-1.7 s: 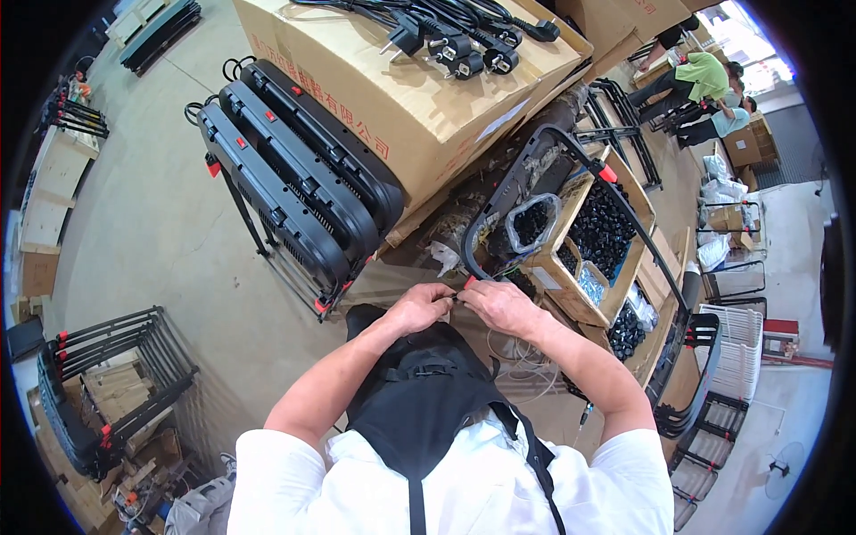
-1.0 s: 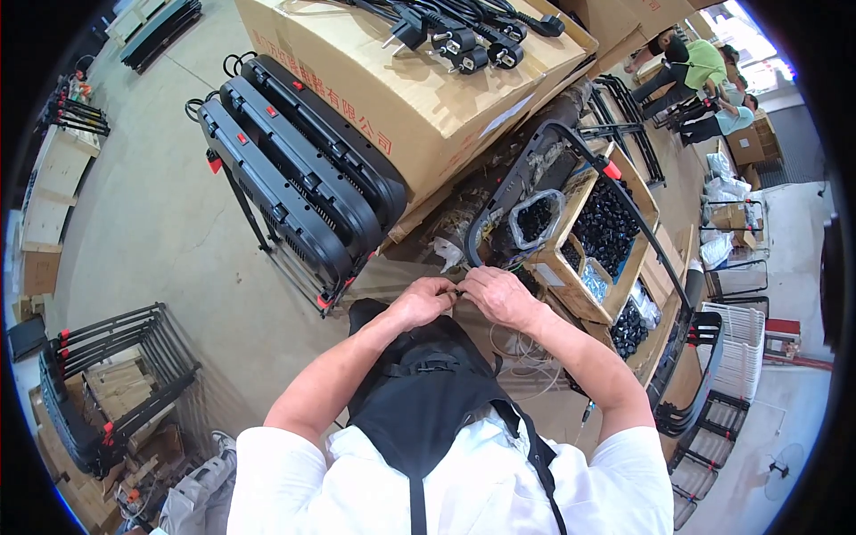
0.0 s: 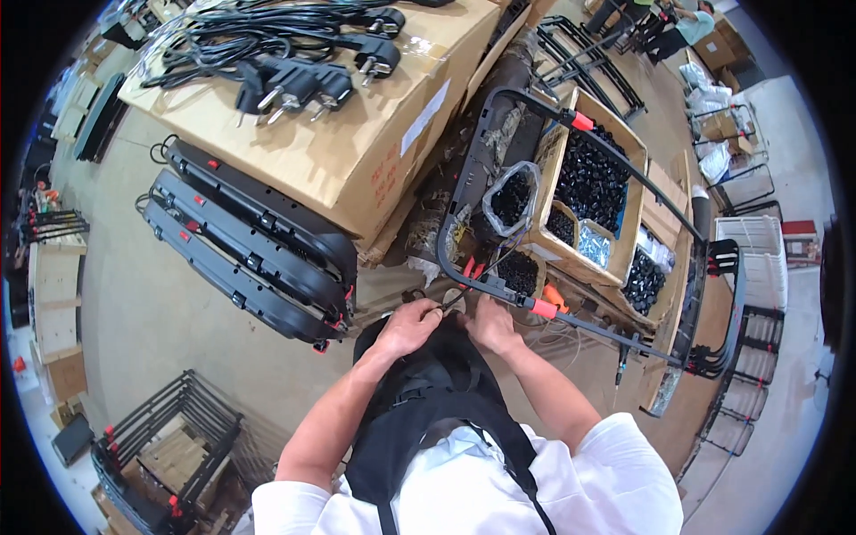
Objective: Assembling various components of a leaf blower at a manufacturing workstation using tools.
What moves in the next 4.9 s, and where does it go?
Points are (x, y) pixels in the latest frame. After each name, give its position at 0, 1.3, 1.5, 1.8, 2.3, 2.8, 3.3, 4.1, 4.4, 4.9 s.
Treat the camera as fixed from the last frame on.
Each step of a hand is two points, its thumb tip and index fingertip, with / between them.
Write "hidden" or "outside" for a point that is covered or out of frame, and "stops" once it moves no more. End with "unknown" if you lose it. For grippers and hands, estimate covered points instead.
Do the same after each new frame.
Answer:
red-handled pliers: (471, 273) (456, 335) (455, 335) (457, 335) (468, 333) (469, 310) (476, 317) (463, 287) (456, 271) (464, 276)
left hand: (439, 313)/(436, 312) (447, 299)/(449, 295) (445, 300)/(446, 294) (448, 295)/(448, 287) (468, 253)/(461, 253) (486, 245)/(467, 242) (491, 238)/(472, 237) (480, 236)/(462, 239) (485, 248)/(467, 249) (528, 117)/(520, 95)
right hand: (464, 312)/(478, 297) (456, 348)/(473, 320) (457, 350)/(472, 318) (457, 356)/(476, 313) (456, 356)/(481, 311) (447, 334)/(472, 290) (454, 336)/(475, 291) (451, 297)/(458, 296) (451, 277)/(448, 281) (439, 320)/(438, 321)

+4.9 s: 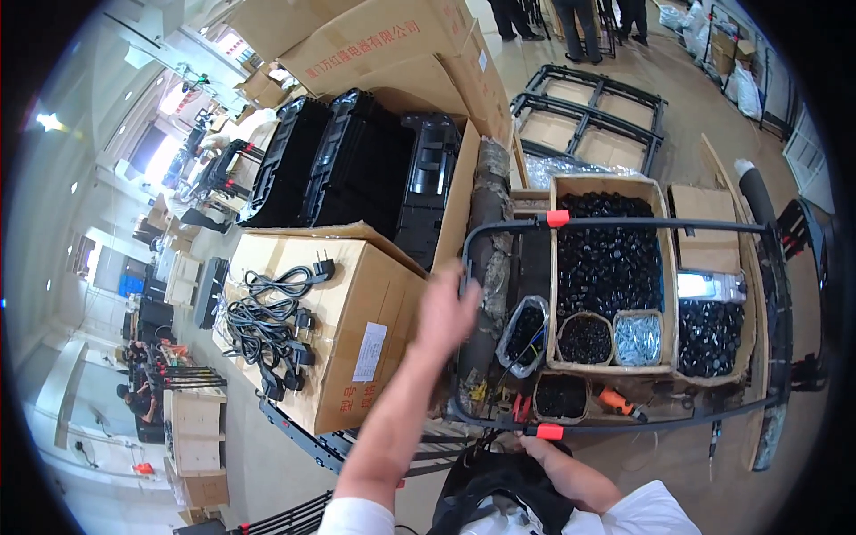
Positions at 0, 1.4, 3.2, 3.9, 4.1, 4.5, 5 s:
black vented plastic cover: (428, 187) (490, 308) (479, 326) stops
orange pneumatic screwdriver: (615, 400) (615, 400) (648, 414) (643, 503) (640, 500) (656, 480) (619, 419)
handful of small black screws: hidden hidden hidden (563, 385) (563, 379) (567, 386) (533, 444)
left hand: (470, 283)/(456, 265) (464, 355)/(452, 340) (565, 405)/(565, 396) (561, 368)/(568, 370) (557, 366)/(567, 368) (566, 372)/(574, 377) (527, 430)/(540, 441)
right hand: (514, 444)/(515, 444) (494, 369)/(496, 357) (651, 404)/(644, 401) (646, 485)/(674, 439) (644, 472)/(672, 423) (650, 447)/(676, 398) (600, 417)/(611, 370)

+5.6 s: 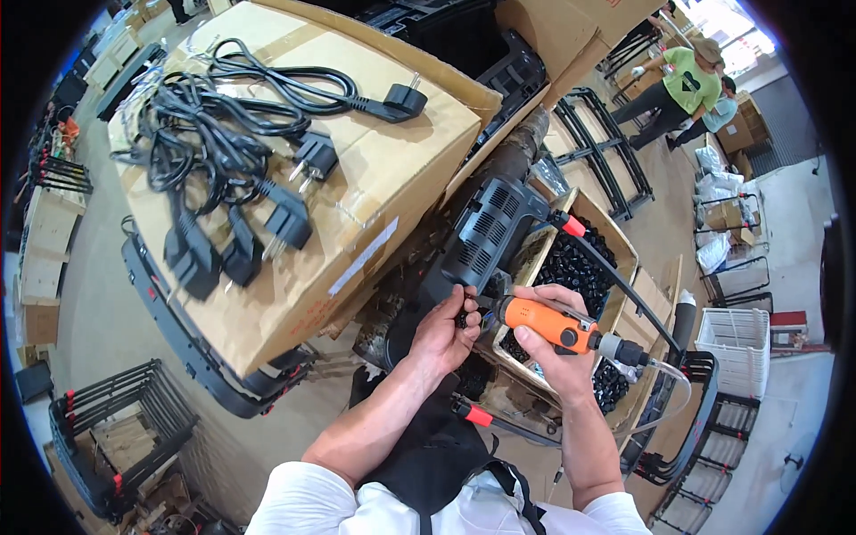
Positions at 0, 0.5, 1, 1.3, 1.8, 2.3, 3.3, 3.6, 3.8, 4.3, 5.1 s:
black vented plastic cover: (461, 267) (461, 267) (457, 281) (457, 281) (454, 287) stops
orange pneumatic screwdriver: (552, 325) (544, 275) (524, 244) (523, 244) (496, 255) (479, 253) (566, 400) (555, 434) (536, 450) (515, 452) (486, 429)
handful of small black screws: (463, 317) (465, 294) hidden hidden hidden hidden (455, 389) (457, 417) (448, 425) (442, 426) (431, 422)
left hand: (451, 286)/(469, 292) (456, 268)/(477, 272) (426, 278)/(423, 264) (430, 287)/(426, 267) (427, 289)/(423, 272) (430, 324)/(444, 321) (461, 366)/(469, 367) (461, 397)/(470, 394) (450, 401)/(461, 408) (444, 401)/(456, 408) (440, 412)/(448, 414)
right hand: (518, 333)/(540, 291) (511, 286)/(528, 246) (493, 257)/(503, 220) (492, 257)/(501, 222) (467, 266)/(474, 231) (454, 267)/(457, 239) (538, 405)/(561, 372) (530, 438)/(552, 408) (511, 455)/(531, 426) (486, 457)/(505, 429) (459, 431)/(469, 409)

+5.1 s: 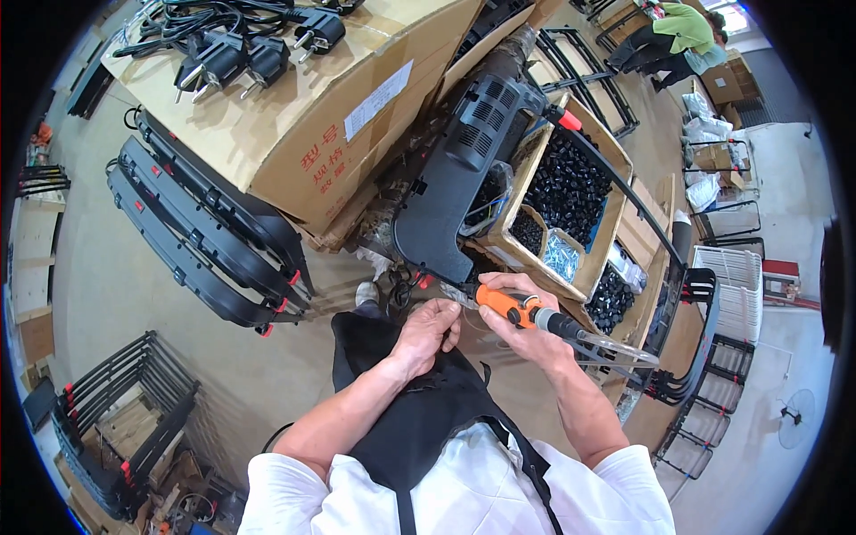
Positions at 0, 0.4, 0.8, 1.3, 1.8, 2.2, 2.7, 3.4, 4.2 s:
orange pneumatic screwdriver: (512, 306) (526, 311) (519, 305) (492, 288) (474, 283) (493, 272) (525, 239) (509, 248) (452, 210)
handful of small black screws: (446, 318) (440, 316) (435, 307) (437, 300) hidden hidden hidden (428, 258) hidden
left hand: (455, 308)/(464, 311) (436, 285)/(450, 293) (432, 277)/(445, 280) (428, 274)/(449, 280) (434, 288)/(444, 295) (423, 273)/(439, 274) (427, 250)/(445, 252) (416, 225)/(432, 232) (425, 242)/(436, 256)
right hand: (483, 312)/(492, 284) (491, 321)/(504, 281) (485, 316)/(498, 273) (459, 298)/(470, 259) (445, 292)/(449, 263) (458, 283)/(467, 245) (490, 250)/(510, 205) (471, 258)/(485, 216) (426, 223)/(428, 196)

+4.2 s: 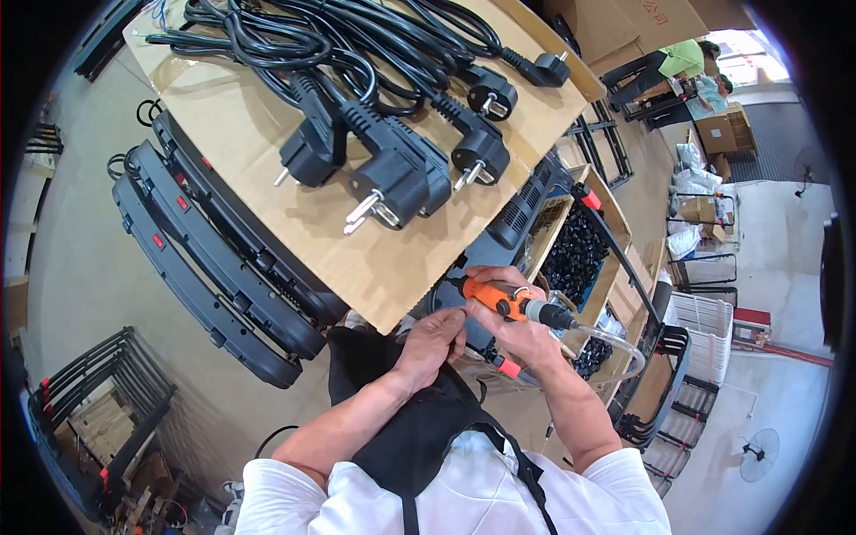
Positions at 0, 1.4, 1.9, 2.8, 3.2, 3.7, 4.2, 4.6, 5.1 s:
orange pneumatic screwdriver: (499, 297) (659, 232) (633, 181) (625, 178) (618, 167) (609, 154) (600, 147) (616, 161) (611, 166)
handful of small black screws: hidden (575, 231) (570, 239) (553, 217) (556, 196) (559, 210) (553, 210) (538, 199) (537, 188)
left hand: (459, 311)/(467, 325) (572, 205)/(581, 210) (568, 217)/(576, 225) (554, 194)/(561, 201) (550, 172)/(560, 176) (555, 187)/(565, 192) (553, 188)/(558, 193) (529, 171)/(541, 178) (525, 161)/(540, 164)
right hand: (473, 305)/(479, 280) (633, 238)/(645, 215) (616, 184)/(618, 166) (609, 180)/(611, 162) unknown

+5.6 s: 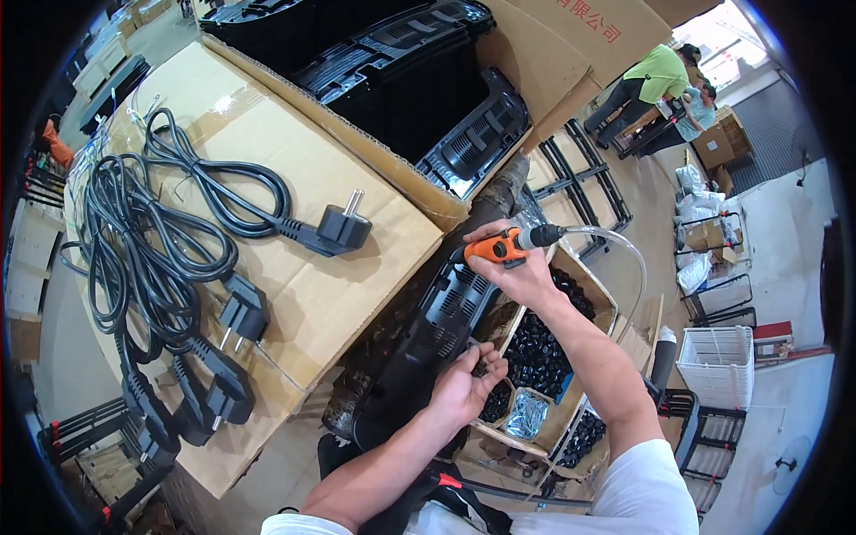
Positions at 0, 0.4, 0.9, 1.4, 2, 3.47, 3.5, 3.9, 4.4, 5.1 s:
orange pneumatic screwdriver: (498, 247) (494, 249) (614, 438) (613, 467) (566, 362) (562, 356) stops
handful of small black screws: (480, 368) (448, 411) (440, 436) hidden hidden hidden hidden hidden hidden hidden
small black plastic cap: hidden hidden hidden hidden hidden (494, 418) (493, 418) (473, 417) (411, 402) (385, 387)
left hand: (474, 347)/(488, 348) (444, 390)/(459, 392) (453, 422)/(459, 427) (488, 433)/(480, 429) (503, 372)/(508, 367) (490, 419)/(487, 413) (488, 420)/(486, 414) (465, 414)/(470, 418) (397, 429)/(404, 439) (392, 441)/(397, 429)
right hand: (475, 263)/(478, 239) (472, 263)/(477, 234) (589, 428)/(612, 401) (599, 460)/(614, 444) (558, 357)/(563, 354) (509, 404)/(502, 402) (507, 405)/(500, 402) (483, 419)/(480, 409) (407, 411)/(410, 394) (381, 395)/(388, 379)

